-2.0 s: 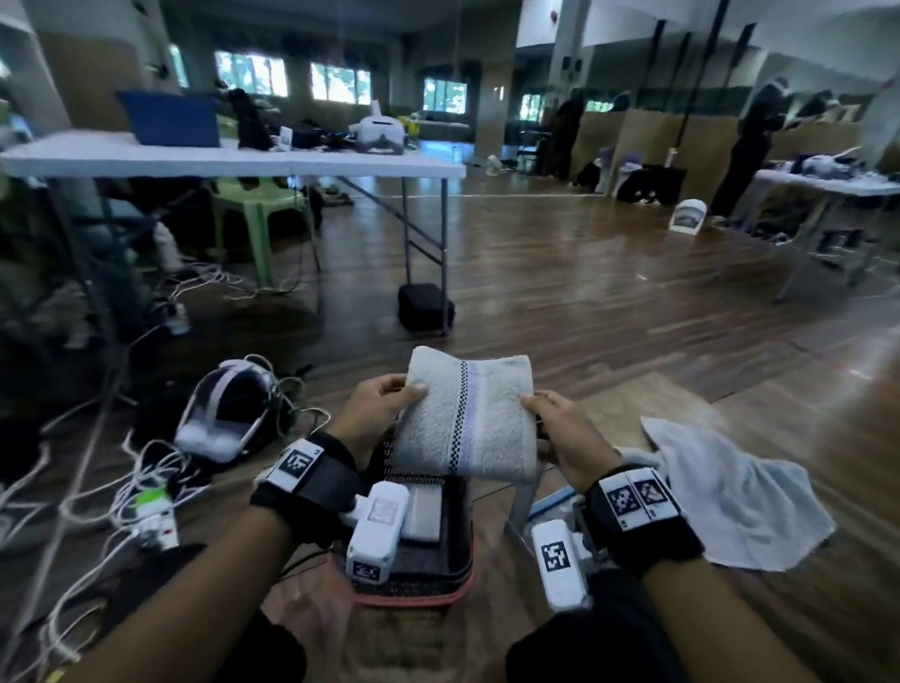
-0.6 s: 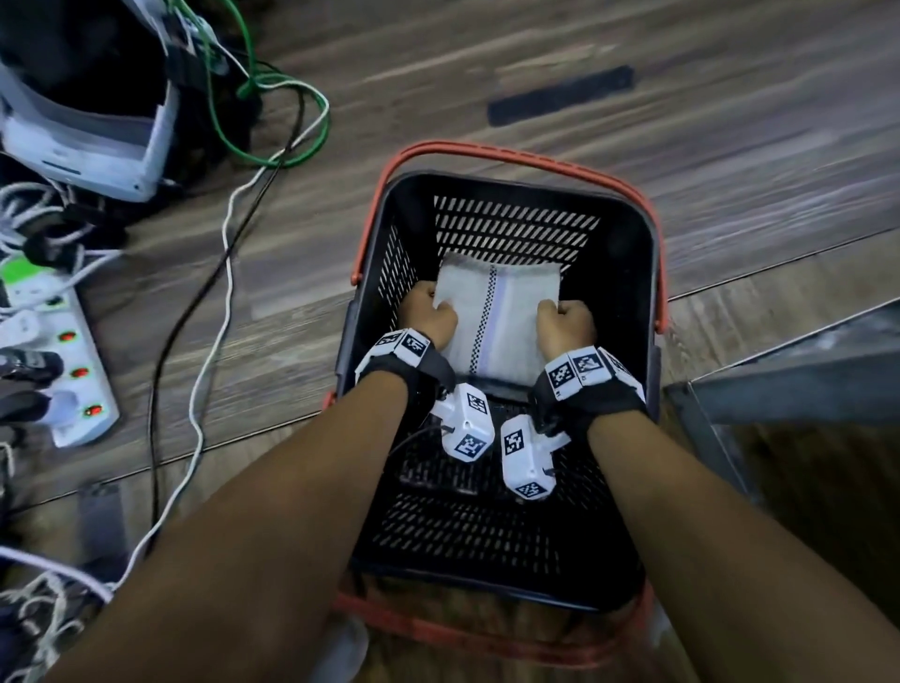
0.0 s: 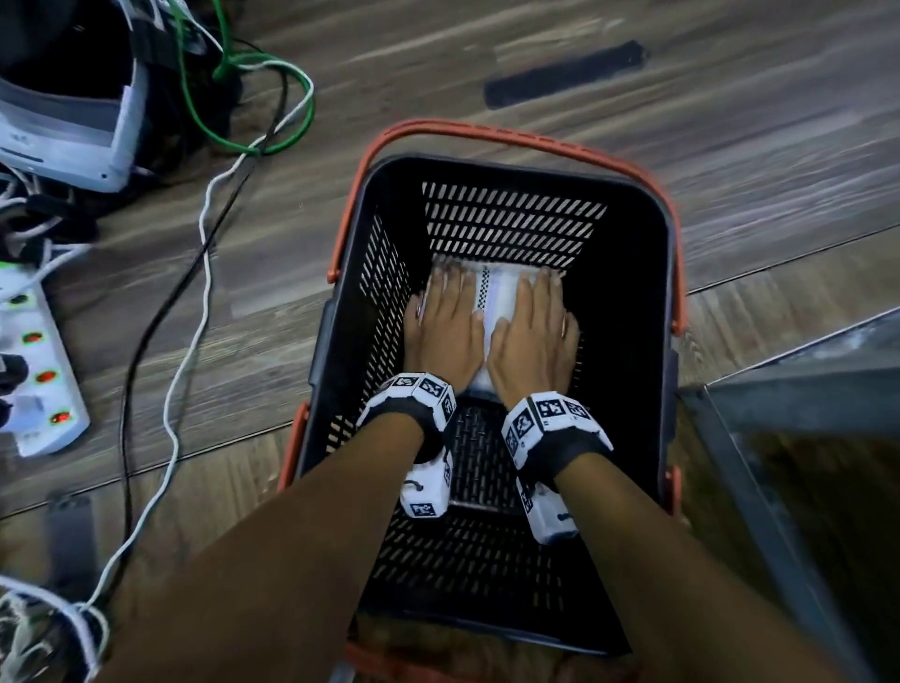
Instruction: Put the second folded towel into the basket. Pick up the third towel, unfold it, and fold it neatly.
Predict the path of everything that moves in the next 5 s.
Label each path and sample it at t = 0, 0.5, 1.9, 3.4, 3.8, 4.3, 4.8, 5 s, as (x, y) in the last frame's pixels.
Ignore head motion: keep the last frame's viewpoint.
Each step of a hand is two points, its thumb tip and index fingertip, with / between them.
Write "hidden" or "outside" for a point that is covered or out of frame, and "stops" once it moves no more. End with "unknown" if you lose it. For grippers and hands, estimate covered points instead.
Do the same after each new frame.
left hand: (473, 310)/(465, 265) (465, 348)/(455, 310) unknown
right hand: (509, 320)/(530, 278) (505, 347)/(523, 308) unknown

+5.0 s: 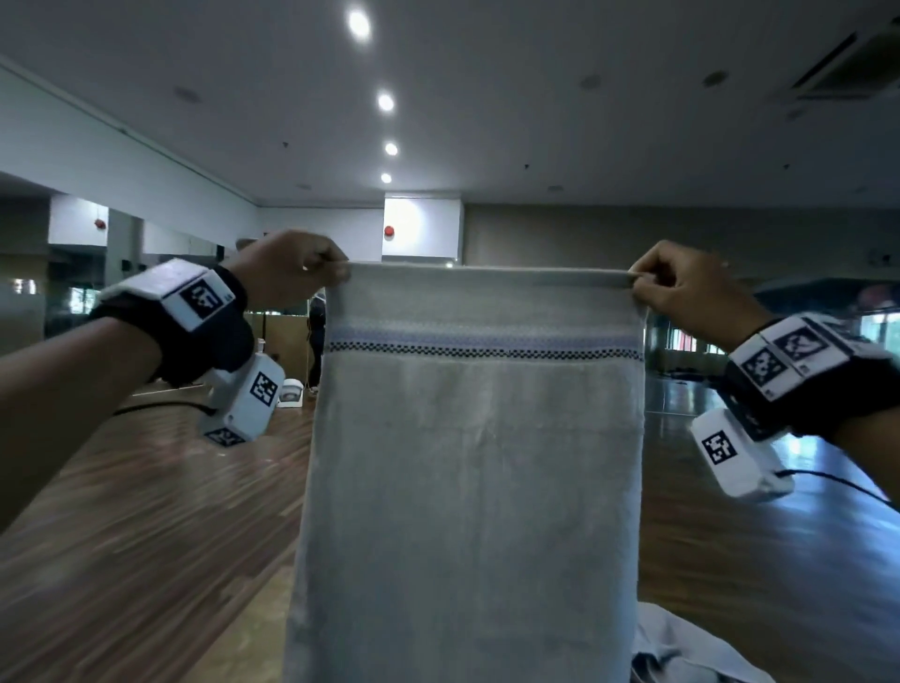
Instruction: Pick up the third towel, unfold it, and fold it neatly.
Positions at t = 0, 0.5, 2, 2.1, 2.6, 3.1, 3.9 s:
white towel with checkered stripe: (475, 490) (446, 493) outside outside outside outside outside
left hand: (343, 274)/(343, 278) (341, 307)/(348, 303) outside outside (367, 674)/(364, 676) (363, 659)/(356, 664) (348, 609)/(346, 611)
right hand: (632, 284)/(629, 279) (575, 325)/(572, 325) outside outside (516, 652)/(517, 660) (516, 647)/(518, 654) (587, 634)/(583, 629)

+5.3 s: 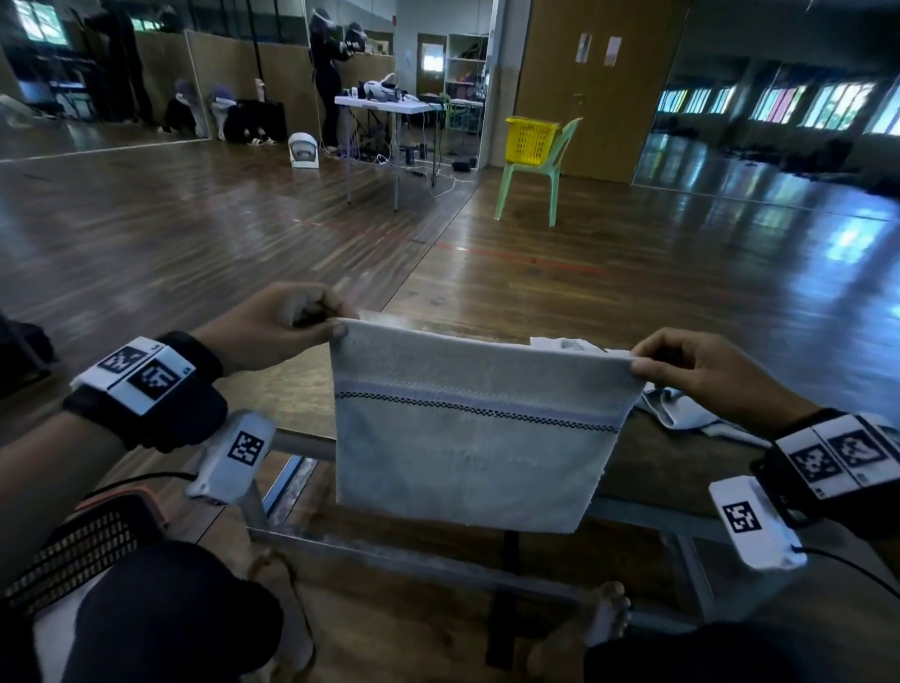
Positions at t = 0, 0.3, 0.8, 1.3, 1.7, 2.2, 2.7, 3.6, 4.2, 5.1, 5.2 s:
white towel with checkered stripe: (472, 427) (468, 435) (477, 317) (466, 440) (465, 447) (463, 432) (464, 431) (476, 428) (484, 488) (486, 433) (485, 432)
left hand: (346, 329)/(355, 322) (349, 342)/(360, 334) (354, 256)/(364, 258) (371, 422)/(373, 423) (371, 433)/(375, 431) (378, 390)/(379, 388) (384, 389)/(386, 388) (371, 394)/(371, 386) (362, 463)/(363, 456) (387, 457)/(389, 448) (395, 455)/(390, 450)
right hand: (633, 368)/(630, 368) (601, 376)/(597, 368) (609, 292)/(607, 282) (562, 451)/(561, 449) (552, 447)/(552, 448) (543, 405)/(544, 404) (540, 408)/(541, 410) (595, 433)/(591, 422) (606, 492)/(598, 482) (581, 500)/(574, 484) (580, 497)/(575, 480)

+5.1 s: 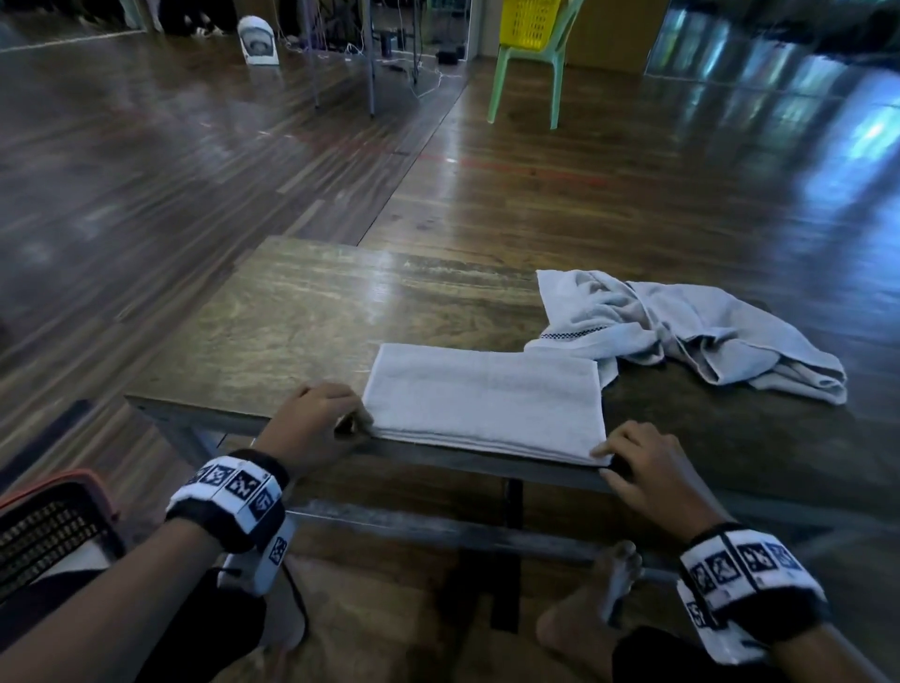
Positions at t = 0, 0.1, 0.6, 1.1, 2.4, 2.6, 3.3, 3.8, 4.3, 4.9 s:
white towel with checkered stripe: (487, 403) (486, 403) (482, 398) (482, 398) (476, 401) (476, 401) (481, 405) (449, 384) (506, 387) (503, 400)
left hand: (362, 442)/(364, 430) (370, 444)/(365, 435) (451, 440)/(456, 431) (436, 434)/(444, 429) (406, 398)/(387, 363) (373, 397)/(358, 397) (377, 402)/(359, 424) (364, 389)/(351, 388) (503, 412)/(499, 395) (546, 477)/(546, 451)
right hand: (606, 483)/(598, 464) (605, 479)/(599, 460) (523, 443)/(522, 437) (555, 451)/(551, 445) (548, 389)/(576, 360) (493, 352)/(507, 325) (403, 343)/(393, 339) (418, 317)/(413, 312) (542, 334)/(530, 335) (557, 377)/(559, 376)

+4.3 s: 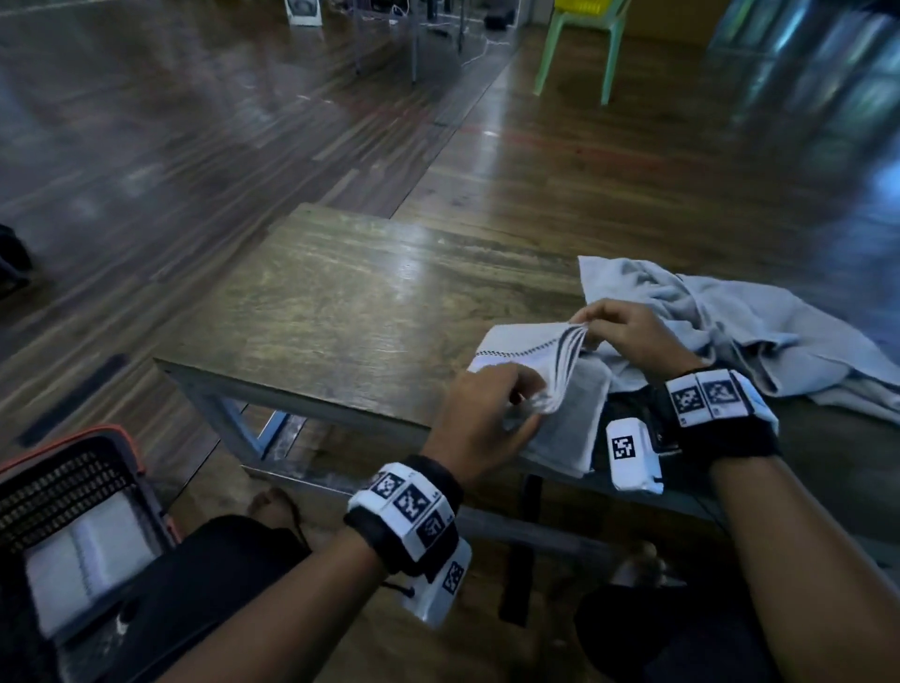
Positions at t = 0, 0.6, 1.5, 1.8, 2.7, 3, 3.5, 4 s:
white towel with checkered stripe: (541, 380) (535, 393) (576, 378) (600, 306) (523, 436) (520, 441) (529, 444) (533, 444)
left hand: (538, 409)/(536, 390) (578, 481)/(580, 453) (626, 339)/(597, 316) (683, 208)/(606, 191) (490, 386)/(464, 392) (493, 382)/(469, 374) (493, 376)/(490, 370) (496, 374)/(497, 373)
right hand: (586, 326)/(573, 327) (597, 374)/(599, 373) (637, 362)/(640, 327) (723, 361)/(738, 352) (585, 389)/(589, 400) (574, 392)/(569, 374) (583, 391)/(586, 392) (587, 380)/(590, 381)

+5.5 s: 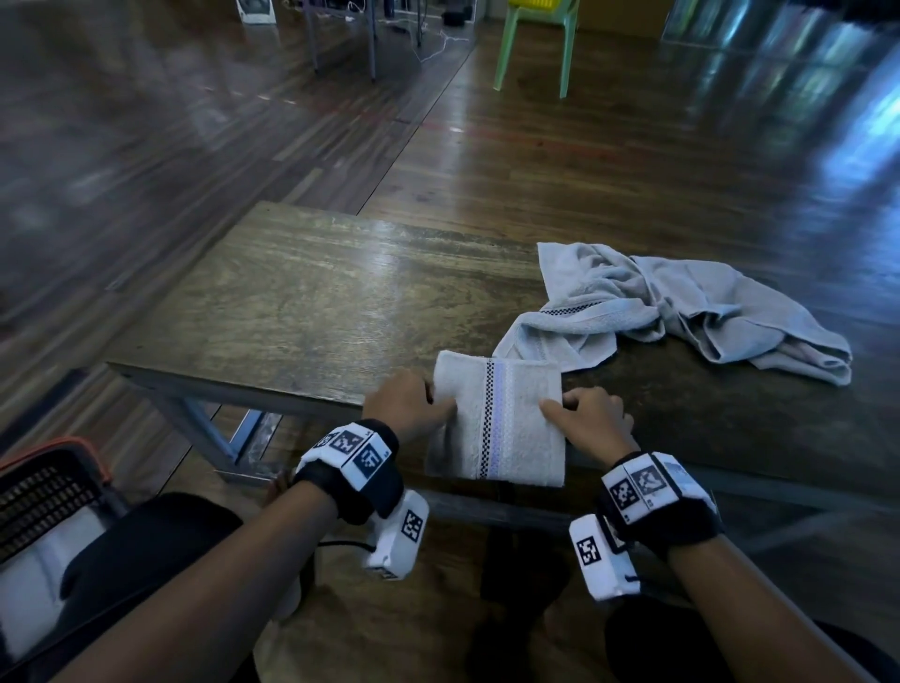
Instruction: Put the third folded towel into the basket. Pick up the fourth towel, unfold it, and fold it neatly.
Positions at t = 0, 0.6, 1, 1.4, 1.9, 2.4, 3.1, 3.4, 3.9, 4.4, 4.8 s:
white towel with checkered stripe: (496, 420) (491, 455) (490, 393) (64, 272) outside (7, 622) (49, 562) (49, 564) (48, 568) (42, 587) (42, 587)
left hand: (455, 401)/(429, 415) (438, 416)/(443, 425) (337, 318)/(353, 314) outside outside outside outside outside (31, 575)/outside outside outside
right hand: (541, 398)/(555, 426) (562, 435)/(546, 437) (639, 314)/(609, 324) (221, 109)/(213, 155) outside (50, 568)/(68, 577) (81, 517)/(100, 514) (81, 525)/(98, 504) (57, 554)/(63, 518) (24, 580)/(61, 563) outside/(31, 342)

